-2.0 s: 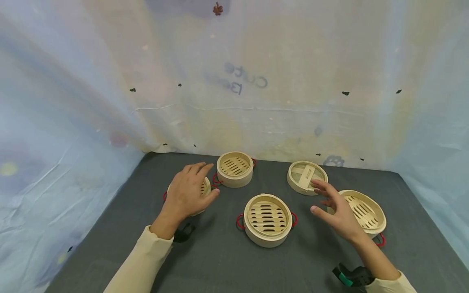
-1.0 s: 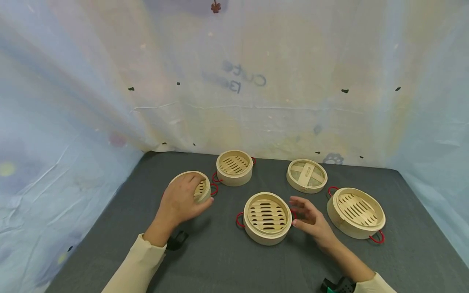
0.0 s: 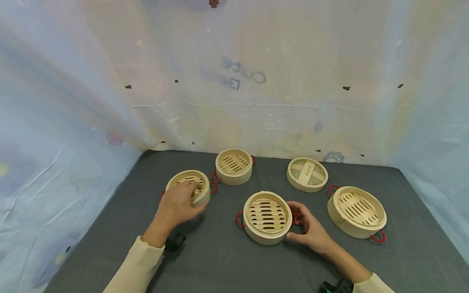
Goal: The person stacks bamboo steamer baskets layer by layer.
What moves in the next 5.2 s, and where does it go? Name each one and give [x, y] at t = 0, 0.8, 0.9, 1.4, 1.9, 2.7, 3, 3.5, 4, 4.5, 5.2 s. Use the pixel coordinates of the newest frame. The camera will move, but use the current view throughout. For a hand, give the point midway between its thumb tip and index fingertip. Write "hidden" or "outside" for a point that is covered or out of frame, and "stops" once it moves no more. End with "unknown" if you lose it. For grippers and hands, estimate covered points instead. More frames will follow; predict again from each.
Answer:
bamboo steamer basket with red handles: [188, 190] [188, 190] [188, 190] [188, 189] [187, 186] [190, 179] [196, 180] [209, 181] [223, 181] [236, 183] [252, 193]
left hand: [198, 198] [193, 199] [193, 199] [194, 199] [191, 196] [195, 193] [201, 193] [213, 194] [227, 195] [239, 199] [255, 210]

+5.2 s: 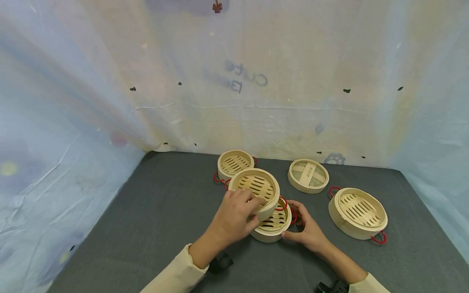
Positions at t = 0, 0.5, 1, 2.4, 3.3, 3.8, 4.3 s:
bamboo steamer basket with red handles: [254, 193] [264, 198] [270, 201] [271, 205] stops
left hand: [257, 210] [267, 217] [273, 220] [275, 223] [258, 194] [245, 180] [237, 175]
right hand: [281, 217] [282, 217] [282, 217] [284, 216] [283, 209] stops

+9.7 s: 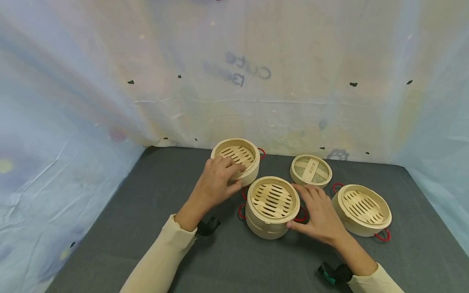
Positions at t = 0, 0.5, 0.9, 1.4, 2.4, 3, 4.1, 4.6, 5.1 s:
bamboo steamer basket with red handles: [235, 161] [236, 160] [237, 163] [242, 164] [256, 173] [266, 181] [275, 187] [278, 190] [278, 192]
left hand: [239, 176] [239, 175] [241, 176] [245, 180] [259, 192] [267, 200] [274, 208] [277, 211] [278, 212]
right hand: [285, 206] [286, 206] [286, 206] [285, 206] [287, 205] [289, 204] [292, 202] stops

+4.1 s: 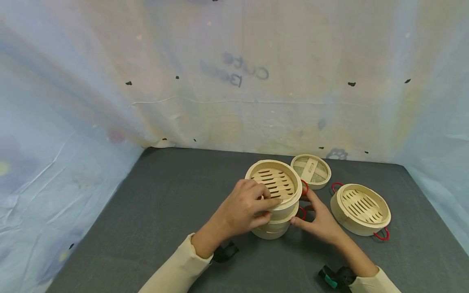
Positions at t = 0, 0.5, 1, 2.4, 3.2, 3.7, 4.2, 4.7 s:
left hand: [272, 208] [276, 211] [276, 212] [277, 212] [265, 197] [253, 188] [252, 190] [253, 192]
right hand: [291, 202] [293, 201] [293, 201] [294, 203] [297, 201] [316, 197] [335, 201] [347, 209]

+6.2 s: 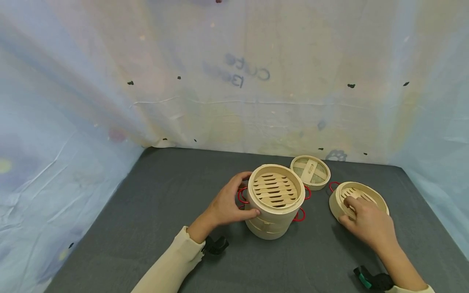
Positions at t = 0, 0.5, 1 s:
bamboo steamer basket with red handles: [359, 207] [356, 201] [355, 194]
right hand: [342, 213] [343, 208] [343, 203]

